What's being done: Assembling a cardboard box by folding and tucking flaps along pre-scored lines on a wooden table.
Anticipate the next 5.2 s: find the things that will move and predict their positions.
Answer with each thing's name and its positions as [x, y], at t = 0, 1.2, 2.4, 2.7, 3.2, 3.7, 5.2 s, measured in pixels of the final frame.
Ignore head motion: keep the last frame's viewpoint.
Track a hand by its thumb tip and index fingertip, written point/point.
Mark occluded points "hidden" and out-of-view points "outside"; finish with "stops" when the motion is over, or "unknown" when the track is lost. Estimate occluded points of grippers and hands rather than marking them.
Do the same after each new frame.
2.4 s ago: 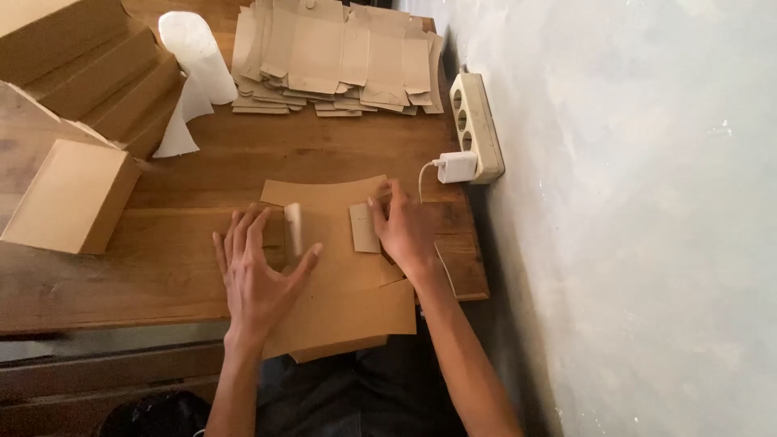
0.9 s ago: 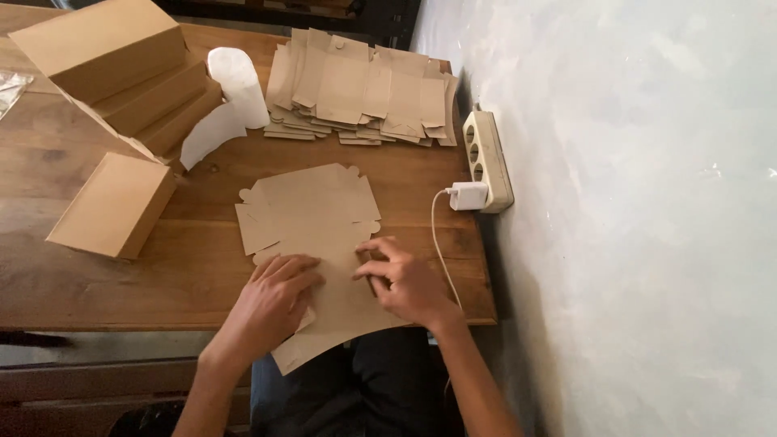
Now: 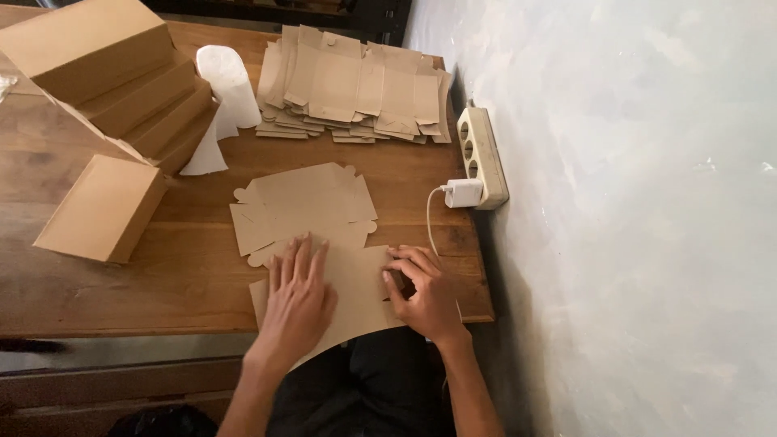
left hand: [328, 287]/[325, 243] [358, 297]/[355, 246] [358, 295]/[354, 249] stops
right hand: [385, 274]/[385, 272] [375, 274]/[365, 258] [366, 253]/[374, 234] [363, 248]/[374, 230] [361, 241]/[377, 227] [365, 257]/[375, 227] [361, 241]/[383, 210]

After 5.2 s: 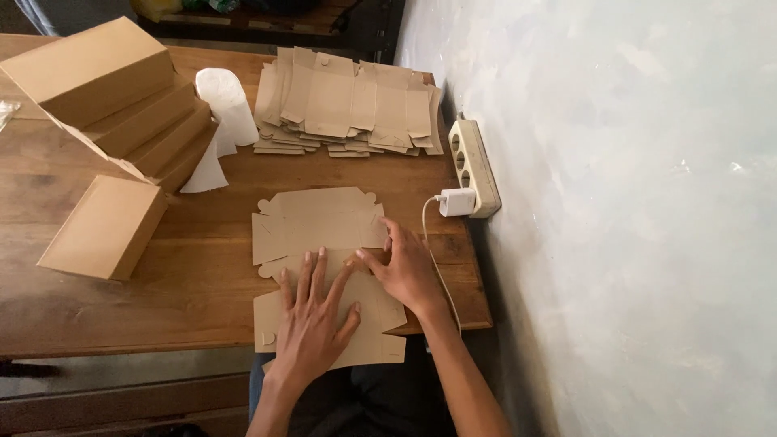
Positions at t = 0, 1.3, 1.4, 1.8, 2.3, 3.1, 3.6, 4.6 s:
right hand: [358, 253]/[379, 222] [355, 243]/[387, 215] [356, 250]/[383, 220] [364, 267]/[384, 230] [354, 244]/[387, 218] [362, 264]/[384, 224] [353, 243]/[391, 214] [361, 263]/[387, 222]

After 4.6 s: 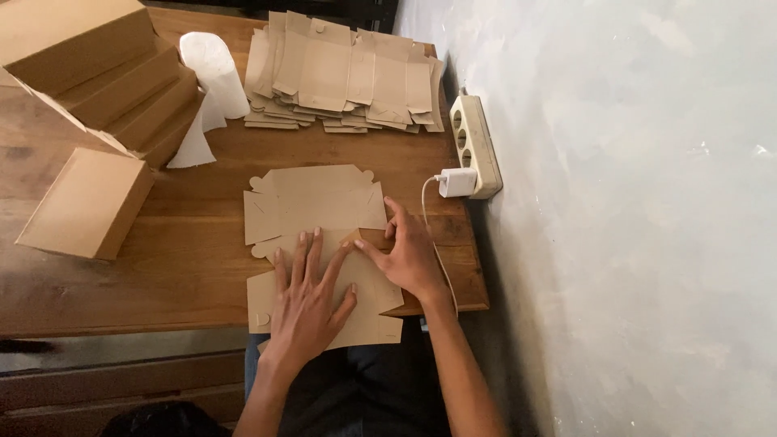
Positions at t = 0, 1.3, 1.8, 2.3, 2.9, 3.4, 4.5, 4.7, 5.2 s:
flat die-cut cardboard box blank: [321, 252] [321, 252] [311, 254] [315, 258] [318, 256] [322, 257] [338, 263] stops
left hand: [352, 287]/[347, 243] [352, 287]/[348, 244] [294, 284]/[270, 246] [286, 280]/[242, 244] [292, 277]/[252, 249] [293, 285]/[282, 256] [305, 249]/[295, 233] [299, 240]/[291, 224] [301, 260]/[295, 231]
right hand: [357, 243]/[384, 201] [358, 241]/[385, 199] [346, 225]/[387, 197] [357, 252]/[380, 212] [352, 231]/[386, 201] [355, 238]/[342, 210] [312, 245]/[335, 216] [314, 244]/[334, 217] [318, 247]/[334, 218]

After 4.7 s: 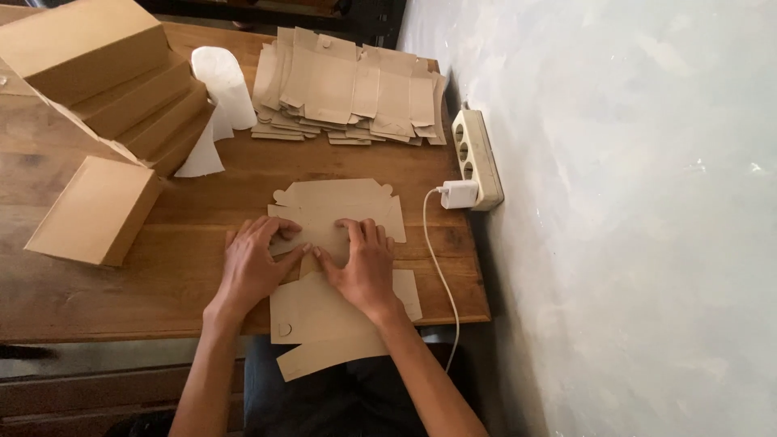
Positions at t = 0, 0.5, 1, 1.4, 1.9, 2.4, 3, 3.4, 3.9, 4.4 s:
left hand: [302, 249]/[296, 233] [305, 269]/[299, 240] [303, 275]/[294, 241] [305, 257]/[297, 231] [304, 264]/[303, 235] [305, 273]/[300, 246] [305, 252]/[297, 231] [304, 267]/[299, 242] [304, 271]/[298, 247] [306, 250]/[295, 238]

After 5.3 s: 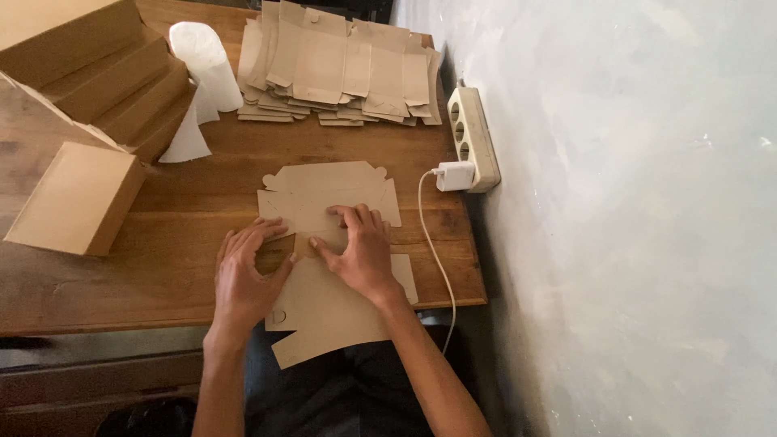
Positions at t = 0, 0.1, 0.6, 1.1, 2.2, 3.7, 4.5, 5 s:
flat die-cut cardboard box blank: [334, 257] [334, 257] [333, 257] [333, 258] [306, 259] [334, 253] [320, 249] [319, 253]
left hand: [296, 255]/[287, 230] [295, 250]/[286, 227] [295, 250]/[287, 227] [292, 243]/[279, 226] [228, 245]/[224, 210] [331, 279]/[308, 238] [363, 289]/[348, 245] [362, 290]/[347, 246]
right hand: [313, 241]/[331, 212] [313, 241]/[331, 214] [315, 242]/[324, 224] [313, 242]/[319, 236] [331, 206]/[330, 217] [368, 246]/[364, 240] [361, 249]/[363, 228] [351, 230]/[371, 227]

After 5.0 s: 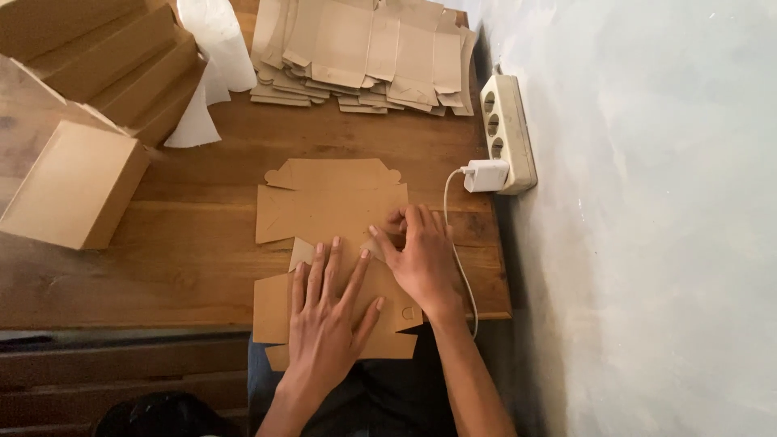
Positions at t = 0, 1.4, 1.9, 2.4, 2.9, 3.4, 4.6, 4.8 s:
right hand: [371, 231]/[392, 229] [376, 252]/[389, 208] [369, 236]/[392, 201] [379, 251]/[390, 205] [379, 250]/[389, 206] [371, 235]/[391, 197] [369, 224]/[401, 187] [373, 240]/[400, 200]

